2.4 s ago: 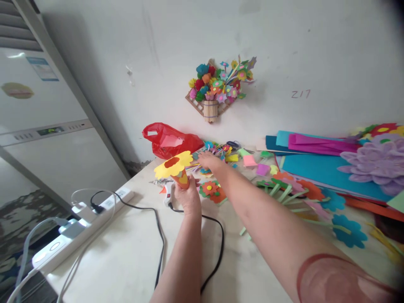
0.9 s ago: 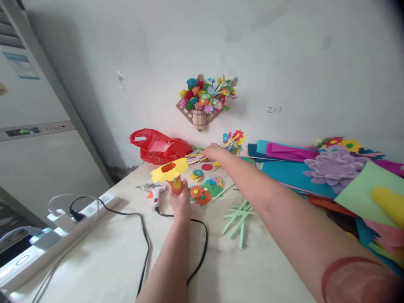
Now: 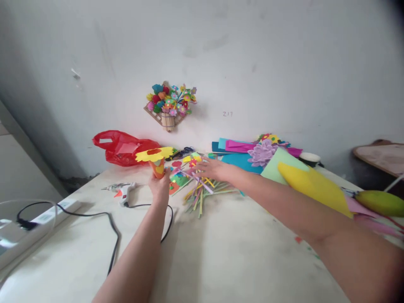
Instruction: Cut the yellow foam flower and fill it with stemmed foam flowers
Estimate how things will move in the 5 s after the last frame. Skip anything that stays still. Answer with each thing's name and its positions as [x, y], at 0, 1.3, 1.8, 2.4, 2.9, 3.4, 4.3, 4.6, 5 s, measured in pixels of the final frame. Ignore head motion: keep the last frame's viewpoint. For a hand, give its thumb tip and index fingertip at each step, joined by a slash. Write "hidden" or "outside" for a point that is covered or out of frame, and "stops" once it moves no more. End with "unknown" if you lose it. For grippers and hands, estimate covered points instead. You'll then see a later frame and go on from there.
orange foam cone with yellow flower collar: [155, 157] [185, 177] [192, 184] [167, 177] [166, 174] [167, 176] [190, 182] [192, 182] [188, 180]
bunch of stemmed foam flowers: [202, 179] [217, 225] stops
pale green stemmed foam flower: hidden hidden hidden hidden hidden [194, 175] [255, 153] [248, 154] [209, 160]
left hand: [170, 168]/[166, 171] [191, 189]/[182, 186] [195, 196]/[189, 189] [184, 183]/[176, 181] [179, 179]/[174, 183] [181, 181]/[170, 182] [189, 190]/[183, 184] stops
right hand: [208, 176]/[196, 178] [212, 195]/[218, 203] unknown

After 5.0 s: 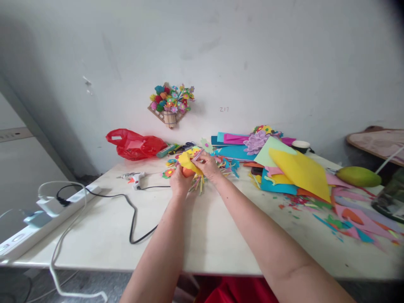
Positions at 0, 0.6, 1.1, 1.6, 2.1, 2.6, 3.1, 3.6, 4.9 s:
orange foam cone with yellow flower collar: [189, 165] [183, 163] [176, 162] [174, 162] [173, 162] [180, 161] [186, 165] [184, 164] [180, 168]
pale green stemmed foam flower: [205, 145] [201, 153] [182, 150] [170, 153] [160, 156] [173, 149] [179, 154] [176, 152] [173, 155]
pink stemmed foam flower: hidden hidden hidden hidden [205, 142] [238, 119] [240, 117] [214, 140] [188, 151]
left hand: [192, 174]/[186, 169] [193, 171]/[186, 168] [187, 165]/[178, 160] unknown
right hand: [192, 161]/[193, 163] [185, 159]/[185, 159] [191, 160]/[186, 158] [203, 173]/[206, 177] [207, 162]/[206, 166] [217, 136]/[217, 142] [208, 136]/[208, 142] [188, 157]/[190, 160] [186, 164]/[183, 156]

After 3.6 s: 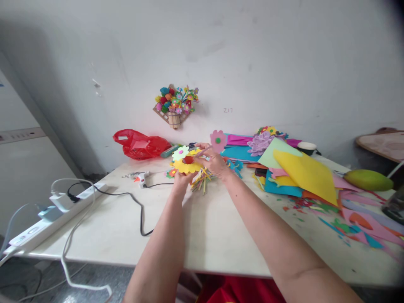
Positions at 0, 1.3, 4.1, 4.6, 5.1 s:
orange foam cone with yellow flower collar: [188, 164] [185, 168] hidden hidden [178, 164]
pink stemmed foam flower: [218, 141] [193, 151] hidden hidden [167, 156]
right hand: [192, 157]/[194, 160] [191, 164]/[188, 156] [207, 174]/[208, 175] [205, 172]/[205, 171] [204, 173]/[202, 170]

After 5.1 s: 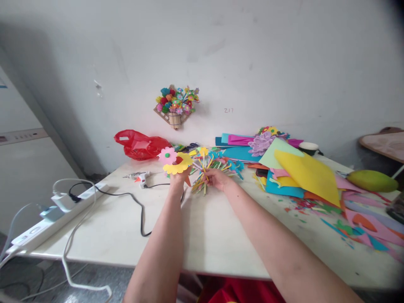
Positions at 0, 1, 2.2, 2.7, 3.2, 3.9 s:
orange foam cone with yellow flower collar: [179, 164] [180, 164] [190, 164] [189, 165] [188, 165] [189, 168]
pink stemmed foam flower: [167, 156] [166, 156] [183, 150] [180, 152] [177, 154] [184, 150]
red foam flower with yellow stem: [198, 159] [190, 164] [238, 131] [243, 123] [222, 126] [201, 144]
left hand: [191, 166]/[187, 166] [192, 168]/[190, 166] [198, 173]/[197, 169] unknown
right hand: [204, 173]/[203, 171] [197, 180]/[193, 182] [233, 138]/[233, 142] [230, 131]/[231, 138] [213, 140]/[215, 145] [197, 158]/[199, 158]

